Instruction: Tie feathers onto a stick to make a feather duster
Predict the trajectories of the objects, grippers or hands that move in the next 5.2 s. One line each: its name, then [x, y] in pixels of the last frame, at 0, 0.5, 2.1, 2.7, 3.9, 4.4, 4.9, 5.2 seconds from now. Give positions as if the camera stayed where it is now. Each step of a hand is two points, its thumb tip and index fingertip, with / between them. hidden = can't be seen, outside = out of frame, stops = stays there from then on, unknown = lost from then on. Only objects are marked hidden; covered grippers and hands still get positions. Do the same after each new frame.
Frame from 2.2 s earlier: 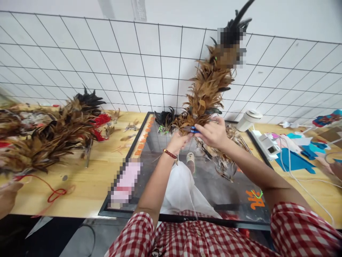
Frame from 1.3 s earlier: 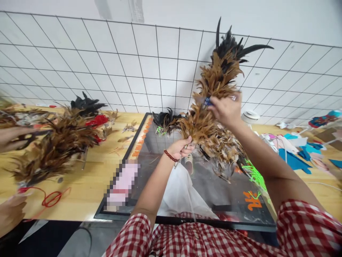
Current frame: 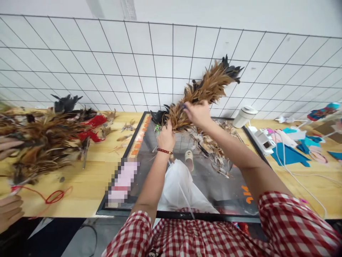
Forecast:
brown feather duster with black tip: [202, 93] [198, 82] [199, 71] [210, 71] [205, 87] [201, 91] [207, 88] [193, 73]
blue thread snips: [183, 107] [187, 121] [196, 106] [194, 121] [246, 54] [216, 75] [215, 85] [219, 130]
white string: [184, 194] [184, 191] [187, 183] [190, 184] hidden hidden [187, 189] [185, 177]
left hand: [172, 132]/[170, 120] [185, 129]/[180, 130] [185, 133]/[189, 145] [195, 133]/[193, 132] [172, 134]/[170, 122] [172, 134]/[169, 122] [193, 131]/[185, 136] [188, 125]/[180, 131]
right hand: [187, 108]/[187, 104] [191, 118]/[190, 112] [199, 107]/[200, 108] [194, 123]/[196, 124] [249, 59]/[243, 50] [220, 72]/[219, 72] [221, 89]/[217, 87] [221, 130]/[220, 130]

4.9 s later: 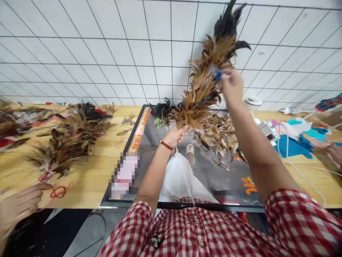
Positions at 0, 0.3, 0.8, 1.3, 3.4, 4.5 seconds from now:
brown feather duster with black tip: [208, 77] [192, 60] [183, 73] [121, 67] [156, 77] [134, 78]
blue thread snips: [217, 74] [220, 123] [204, 139] [191, 150] stops
white string: [187, 182] [185, 171] [186, 163] [201, 154] [208, 174] [181, 153]
left hand: [193, 125]/[185, 130] [187, 118]/[179, 125] [182, 108]/[181, 122] [123, 106]/[132, 115] [175, 111]/[186, 129] [151, 118]/[160, 133]
right hand: [223, 78]/[219, 75] [222, 122]/[222, 123] [188, 156]/[183, 154] unknown

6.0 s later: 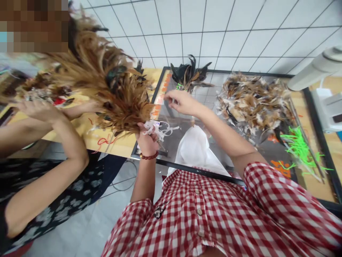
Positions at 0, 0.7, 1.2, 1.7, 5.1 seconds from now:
brown feather duster with black tip: [94, 68] [95, 59] [93, 57] [92, 55] [140, 40]
white string: [159, 130] [165, 129] [167, 130] [167, 130] [184, 102]
left hand: [141, 116]/[146, 128] [142, 109]/[153, 125] unknown
right hand: [169, 109]/[163, 107] [197, 116]/[196, 118] [174, 114]/[175, 114] [194, 90]/[184, 86] [201, 100]/[196, 93]

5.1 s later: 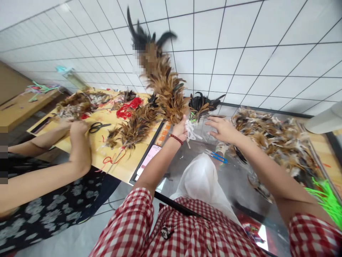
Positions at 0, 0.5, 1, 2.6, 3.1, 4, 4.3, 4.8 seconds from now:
brown feather duster with black tip: [159, 77] [160, 97] [210, 58] [226, 103] [222, 107] stops
left hand: [187, 112]/[185, 124] [185, 116]/[186, 129] [175, 109]/[174, 110] [194, 102]/[195, 96] [209, 147]/[209, 141] [211, 150]/[215, 149] [221, 164]/[223, 168] [223, 165]/[224, 167]
right hand: [208, 132]/[204, 124] [203, 128]/[198, 121] [220, 121]/[217, 115] unknown

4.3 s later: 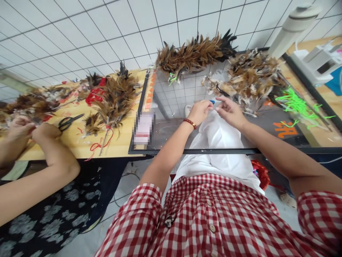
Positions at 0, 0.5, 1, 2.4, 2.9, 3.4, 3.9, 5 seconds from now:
blue thread snips: [212, 102] [212, 102] [212, 102] hidden hidden [248, 109] [268, 117] hidden
left hand: [209, 107]/[212, 110] [211, 106]/[212, 108] [215, 103]/[213, 102] [187, 93]/[183, 97] [188, 93]/[183, 97] [189, 93]/[184, 97] [204, 96]/[198, 99] [211, 84]/[212, 81]
right hand: [214, 109]/[214, 99] [214, 110]/[216, 113] [220, 103]/[218, 106] [221, 80]/[219, 82] [229, 98]/[229, 98] [248, 109]/[243, 111] [269, 116]/[264, 118] [238, 85]/[232, 87]

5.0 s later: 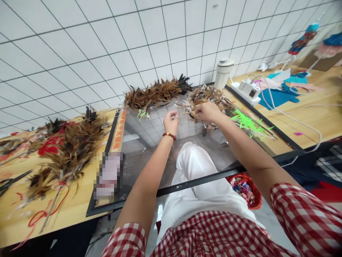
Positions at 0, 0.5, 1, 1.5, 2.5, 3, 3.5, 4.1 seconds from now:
small tuft of pale feathers: hidden [183, 102] [182, 110] [188, 117] [173, 118] [176, 117] [185, 111] [181, 110]
single dark feather: hidden hidden hidden hidden [151, 109] [168, 97] [187, 123] [184, 118]
left hand: [177, 116]/[177, 113] [174, 117]/[174, 115] [175, 112]/[176, 112] [191, 117]/[190, 118] [177, 114]/[180, 119] [180, 114]/[183, 116] [185, 113]/[186, 112] [184, 109]/[180, 110]
right hand: [199, 114]/[196, 115] [179, 103]/[182, 100] [182, 111]/[185, 115] [190, 123]/[191, 124] [157, 109]/[154, 109] [167, 89]/[167, 91] [182, 116]/[182, 121] [184, 113]/[185, 119]

